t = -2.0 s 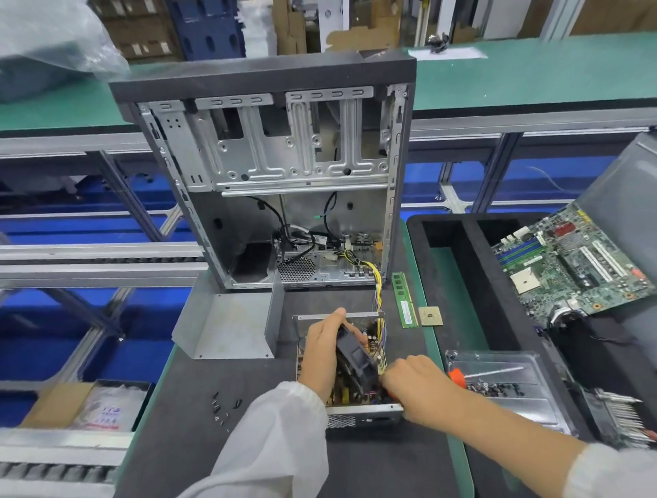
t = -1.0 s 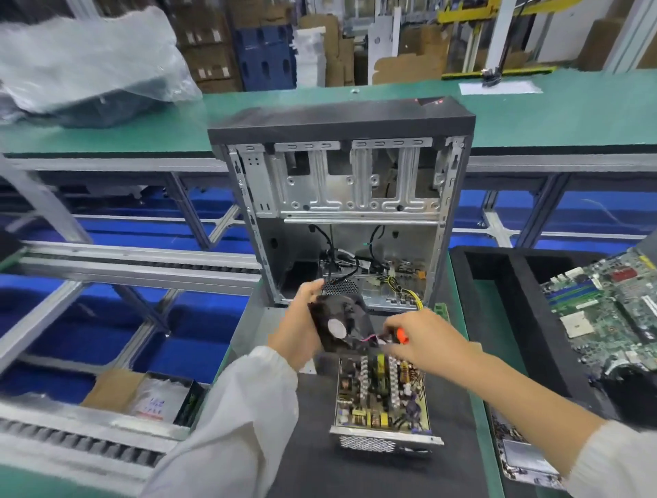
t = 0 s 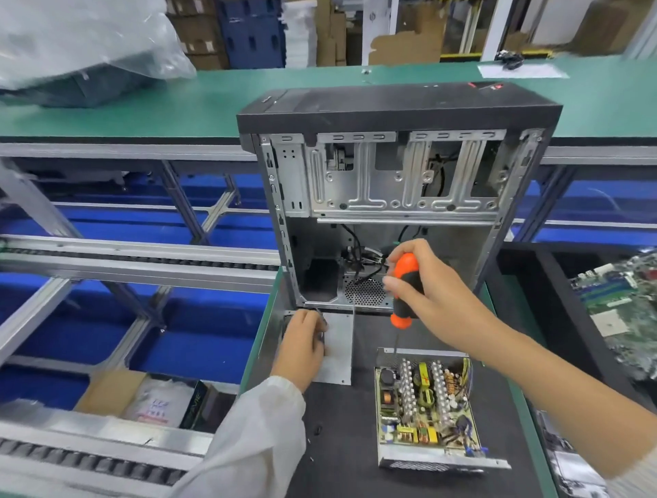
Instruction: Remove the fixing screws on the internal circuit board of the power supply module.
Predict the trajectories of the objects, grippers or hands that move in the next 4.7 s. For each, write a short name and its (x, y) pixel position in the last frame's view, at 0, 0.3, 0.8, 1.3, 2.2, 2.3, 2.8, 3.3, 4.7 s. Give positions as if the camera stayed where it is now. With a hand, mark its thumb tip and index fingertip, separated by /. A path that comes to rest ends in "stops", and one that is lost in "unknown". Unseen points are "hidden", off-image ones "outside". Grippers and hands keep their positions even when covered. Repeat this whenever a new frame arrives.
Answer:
orange and black screwdriver: (403, 302) (392, 317) (384, 328) (381, 327) (381, 327) (380, 328) (380, 328) (380, 328) (378, 336)
left hand: (309, 340)/(322, 333) (342, 359)/(353, 357) (354, 344)/(365, 333) (370, 346)/(376, 338) (372, 345)/(379, 338) (373, 346)/(380, 338) (384, 346)/(388, 335) (385, 346)/(385, 334) (391, 350)/(392, 343)
right hand: (384, 275)/(389, 264) (379, 299)/(385, 290) (372, 318)/(375, 307) (368, 319)/(370, 306) (367, 320)/(373, 306) (365, 319)/(371, 304) (365, 315)/(370, 303) (361, 319)/(371, 306) (389, 335)/(367, 329)

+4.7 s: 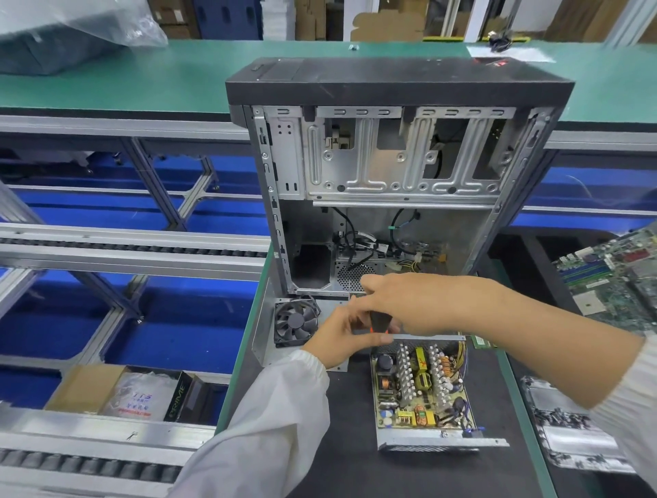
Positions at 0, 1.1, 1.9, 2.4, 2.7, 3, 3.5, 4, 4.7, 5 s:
orange and black screwdriver: (380, 322) (372, 317) (381, 323) (378, 320) (375, 324) (381, 328) (387, 324) (384, 327) (394, 310) (407, 317)
left hand: (391, 335)/(392, 328) (393, 330)/(394, 319) (391, 336)/(393, 324) (389, 333)/(393, 324) (390, 336)/(394, 324) (391, 336)/(398, 326) (395, 337)/(401, 321) (393, 336)/(397, 315) (342, 321)/(356, 312) (370, 351)/(376, 351)
right hand: (391, 321)/(368, 315) (385, 329)/(367, 302) (396, 320)/(370, 301) (394, 332)/(369, 311) (389, 316)/(371, 298) (388, 307)/(381, 291) (393, 330)/(370, 298) (372, 316)/(388, 290) (384, 293)/(403, 285) (397, 300)/(409, 293)

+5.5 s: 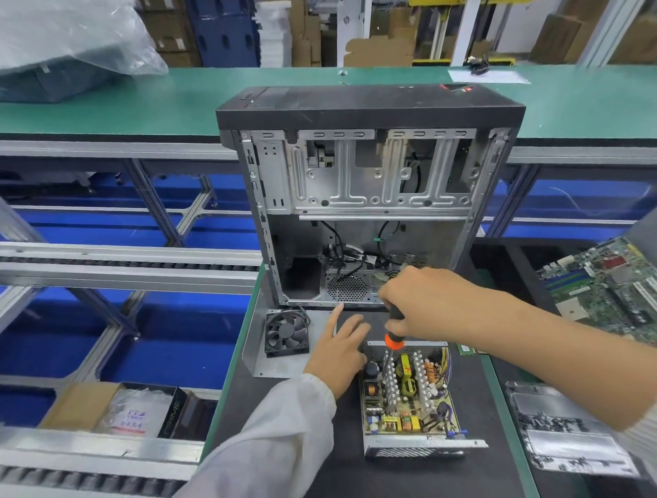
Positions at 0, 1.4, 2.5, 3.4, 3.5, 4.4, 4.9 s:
orange and black screwdriver: (395, 330) (382, 337) (386, 378) (384, 388) (385, 389) (376, 400) (375, 402)
left hand: (352, 374)/(353, 372) (344, 350)/(346, 349) (358, 418)/(361, 417) (352, 424)/(363, 421) (352, 419)/(363, 417) (380, 408)/(379, 407) (384, 411)/(389, 406)
right hand: (382, 315)/(396, 304) (371, 333)/(377, 319) (371, 391)/(379, 371) (354, 404)/(393, 384) (357, 406)/(392, 386) (361, 375)/(358, 356) (362, 377)/(366, 358)

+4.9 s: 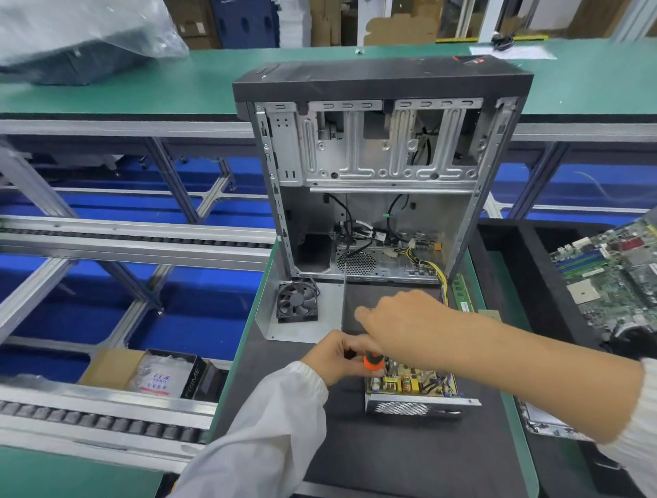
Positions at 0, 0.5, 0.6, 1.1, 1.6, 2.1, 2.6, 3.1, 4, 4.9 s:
orange and black screwdriver: (374, 356) (376, 352) (379, 347) (378, 342) (378, 348) (378, 347) (379, 344) (380, 345) (384, 350) (383, 303)
left hand: (384, 370)/(389, 364) (380, 364)/(387, 357) (385, 363)/(382, 365) (381, 365)/(373, 367) (388, 362)/(389, 351) (383, 365)/(386, 360) (385, 365)/(378, 365) (386, 364)/(394, 354) (384, 366)/(388, 357) (359, 352)/(369, 367)
right hand: (363, 333)/(367, 318) (370, 328)/(368, 311) (389, 345)/(363, 324) (372, 360)/(370, 307) (368, 326)/(382, 306) (376, 332)/(367, 312) (381, 361)/(359, 320) (366, 337)/(377, 301) (383, 333)/(376, 318) (359, 298)/(387, 287)

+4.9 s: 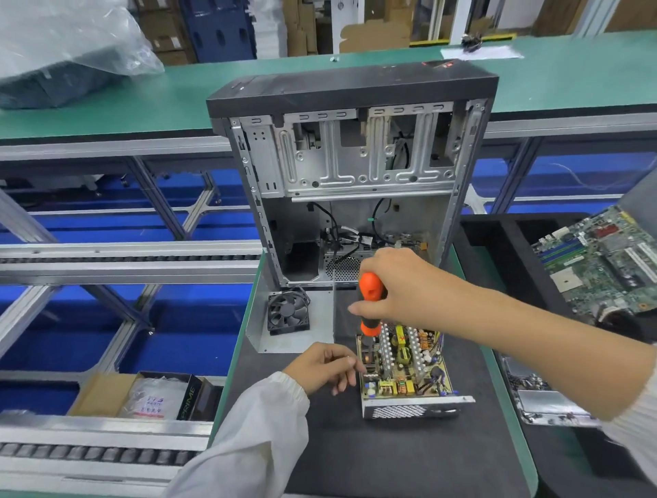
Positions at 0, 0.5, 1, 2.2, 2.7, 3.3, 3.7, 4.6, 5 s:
orange and black screwdriver: (371, 309) (448, 292) (487, 314) (485, 324) (485, 326) stops
left hand: (353, 359)/(363, 373) (398, 330)/(413, 342) (447, 335)/(450, 339) (438, 343)/(441, 346) (439, 342)/(444, 344) (438, 343)/(447, 346) (439, 343)/(445, 346) (433, 346)/(443, 347) (431, 346)/(438, 346)
right hand: (346, 306)/(373, 293) (422, 283)/(440, 270) (464, 301)/(483, 299) (459, 321)/(477, 312) (460, 324)/(476, 315) (464, 324)/(477, 315) (464, 327)/(478, 317) (463, 332)/(475, 320) (464, 333)/(477, 320)

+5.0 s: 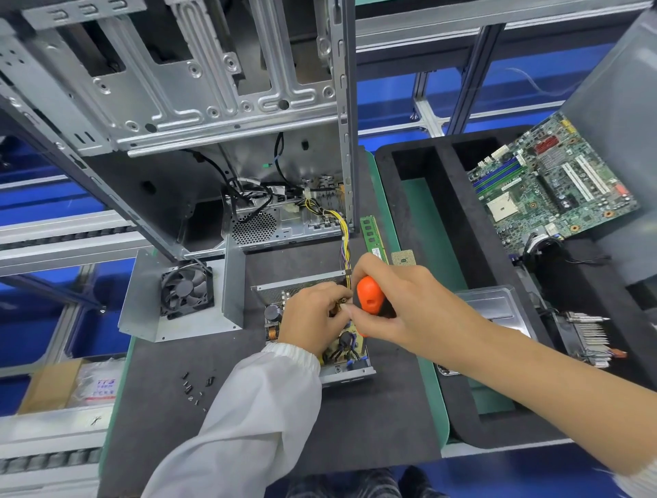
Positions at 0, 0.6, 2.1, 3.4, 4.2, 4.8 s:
orange and black screwdriver: (370, 301) (354, 312) (355, 323) (360, 321) (356, 316) (359, 310)
left hand: (338, 310)/(345, 311) (357, 340)/(363, 333) (369, 337)/(369, 330) (371, 332)/(369, 326) (369, 331)/(372, 325) (367, 331)/(378, 323)
right hand: (341, 309)/(358, 290) (340, 346)/(352, 315) (326, 308)/(349, 274) (332, 284)/(346, 266) (329, 286)/(353, 267) (337, 300)/(364, 277)

